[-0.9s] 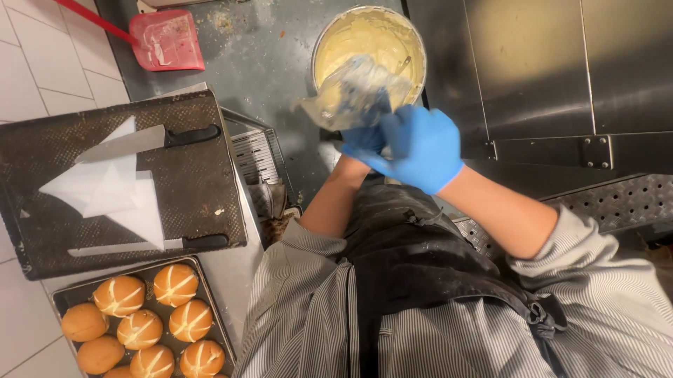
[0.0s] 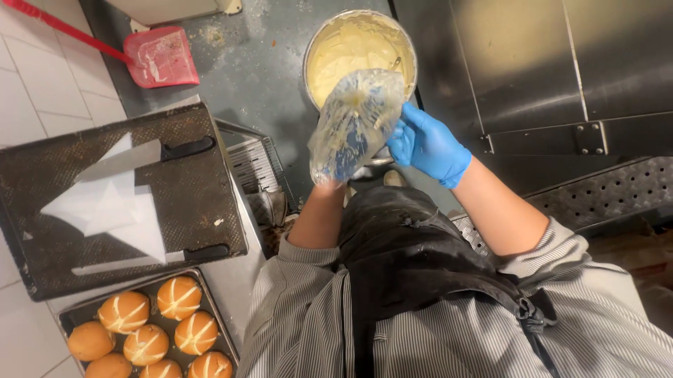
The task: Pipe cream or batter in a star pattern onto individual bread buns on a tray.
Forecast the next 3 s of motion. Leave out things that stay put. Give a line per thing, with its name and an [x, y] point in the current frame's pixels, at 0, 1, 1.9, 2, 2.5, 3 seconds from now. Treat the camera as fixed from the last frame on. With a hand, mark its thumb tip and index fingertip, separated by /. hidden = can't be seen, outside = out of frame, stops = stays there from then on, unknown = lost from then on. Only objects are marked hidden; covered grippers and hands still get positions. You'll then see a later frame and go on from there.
clear plastic piping bag: [355, 122] [350, 76] [362, 101] [362, 110] [366, 125] [354, 129]
left hand: [352, 135]/[354, 97] [314, 182]/[305, 149] [370, 137]/[352, 102] [377, 131]/[358, 98] [377, 116]/[364, 95] [344, 128]/[349, 117]
right hand: [406, 104]/[379, 113] [353, 132]/[364, 119] [389, 126]/[394, 119] [420, 92]/[406, 103] [394, 100]/[379, 106] [381, 114]/[382, 116]

